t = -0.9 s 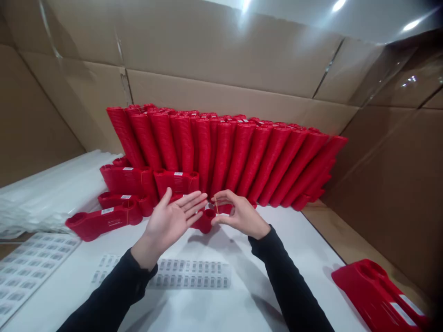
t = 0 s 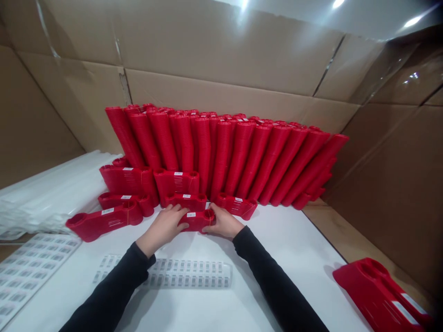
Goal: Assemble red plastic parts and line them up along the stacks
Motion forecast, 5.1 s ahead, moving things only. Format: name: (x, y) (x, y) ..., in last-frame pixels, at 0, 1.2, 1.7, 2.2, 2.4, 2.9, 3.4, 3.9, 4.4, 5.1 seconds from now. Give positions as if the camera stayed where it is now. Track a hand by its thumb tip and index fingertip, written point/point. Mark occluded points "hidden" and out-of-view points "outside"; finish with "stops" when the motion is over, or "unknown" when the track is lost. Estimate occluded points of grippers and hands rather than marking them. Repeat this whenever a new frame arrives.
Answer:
banded bundle of red plastic parts: (197, 220) (197, 223) (196, 222) (194, 217) (195, 216) (198, 219) (281, 201) (269, 210) stops
stack of red plastic parts: (374, 302) (374, 302) (374, 302) (374, 302) (374, 302) (374, 302) (374, 302) (374, 302) (374, 302) (384, 310)
left hand: (185, 222)/(189, 213) (180, 226)/(186, 220) (181, 225)/(186, 218) (185, 222)/(187, 209) (186, 221)/(188, 211) (193, 212)/(194, 202) (204, 224)/(206, 217) (223, 259)/(236, 233) (203, 266)/(224, 248) (217, 263)/(232, 247)
right hand: (203, 232)/(206, 213) (200, 242)/(198, 222) (205, 236)/(200, 229) (205, 229)/(204, 211) (202, 228)/(204, 208) (204, 223)/(207, 207) (293, 208)/(295, 201) (276, 213)/(282, 205) (274, 209)/(282, 203) (384, 284)/(401, 297)

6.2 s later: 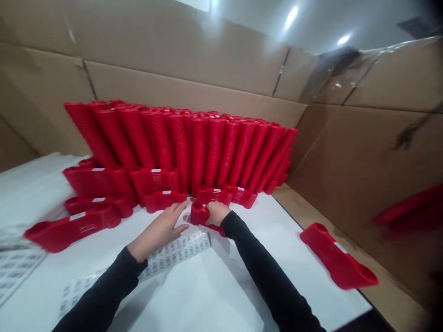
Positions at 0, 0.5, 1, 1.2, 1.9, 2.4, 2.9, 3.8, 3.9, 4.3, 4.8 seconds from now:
stack of red plastic parts: (208, 219) (189, 220) (192, 219) (194, 219) (195, 217) (195, 219) (195, 219) (197, 214) (197, 214) (197, 214) (192, 220)
bunch of red plastic parts: hidden hidden hidden hidden hidden hidden hidden (176, 217) (173, 216) (167, 214) (158, 229)
left hand: (188, 223)/(192, 203) (182, 214)/(184, 200) (179, 221)/(182, 205) (182, 216)/(185, 202) (184, 215)/(185, 199) (183, 216)/(185, 198) (185, 217)/(184, 197) (160, 191)/(163, 183) (155, 189)/(162, 187) (174, 199)/(168, 189) (156, 188)/(162, 190)
right hand: (205, 223)/(205, 216) (185, 226)/(190, 219) (192, 229)/(192, 216) (196, 220)/(195, 211) (195, 213)/(197, 214) (192, 219)/(198, 215) (195, 213)/(200, 213) (163, 214)/(159, 213) (161, 215)/(159, 216) (162, 219)/(162, 227) (193, 216)/(193, 218)

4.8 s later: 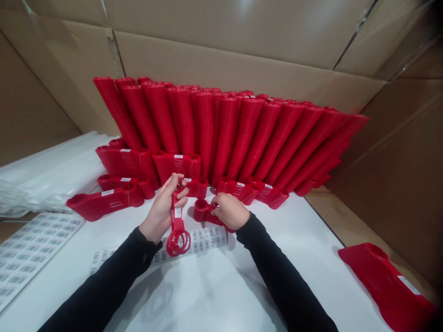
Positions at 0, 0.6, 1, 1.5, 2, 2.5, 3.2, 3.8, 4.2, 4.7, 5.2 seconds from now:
bunch of red plastic parts: (178, 219) (190, 215) (192, 216) (184, 216) (190, 218) (187, 217) (188, 219) (193, 219) (193, 225) (188, 214) (192, 218)
left hand: (179, 175)/(184, 178) (184, 179)/(187, 180) (188, 182)/(186, 182) (189, 181)/(186, 183) (196, 185)/(194, 185) (190, 182)/(189, 183) (190, 183)/(193, 182) (200, 189)/(198, 180) (204, 192)/(203, 187) (192, 184)/(190, 179) (199, 188)/(197, 181)
right hand: (214, 209)/(213, 210) (192, 206)/(191, 202) (195, 205)/(196, 210) (215, 206)/(214, 207) (202, 209)/(202, 212) (211, 201)/(210, 201) (210, 211)/(212, 209) (203, 206)/(201, 210) (214, 212)/(213, 210) (213, 198)/(211, 200) (207, 210)/(206, 209)

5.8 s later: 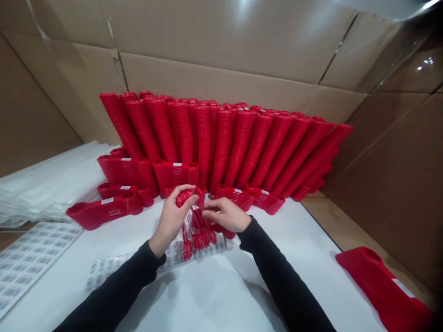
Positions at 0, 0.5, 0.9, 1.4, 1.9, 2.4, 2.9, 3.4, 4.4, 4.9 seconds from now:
bunch of red plastic parts: (192, 224) (191, 227) (191, 226) (188, 221) (190, 224) (189, 225) (236, 209) (257, 227) (263, 231) (263, 231)
left hand: (196, 195)/(194, 187) (200, 197)/(198, 190) (198, 197)/(197, 190) (193, 193)/(191, 186) (194, 194)/(191, 185) (190, 196)/(186, 192) (194, 196)/(196, 187) (204, 223)/(206, 211) (208, 222)/(211, 217) (212, 221)/(214, 218)
right hand: (204, 212)/(203, 217) (207, 217)/(207, 219) (214, 223)/(210, 221) (212, 204)/(207, 205) (191, 215)/(189, 213) (188, 234)/(186, 229) (234, 225)/(232, 220) (262, 237)/(260, 229) (228, 231)/(225, 223) (226, 232)/(228, 209)

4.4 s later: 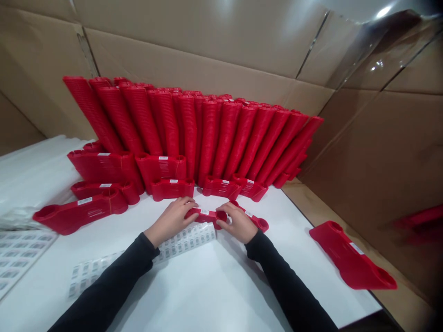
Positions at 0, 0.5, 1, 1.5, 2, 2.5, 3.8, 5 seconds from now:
right hand: (218, 221)/(214, 213) (216, 222)/(217, 200) (217, 216)/(220, 198) stops

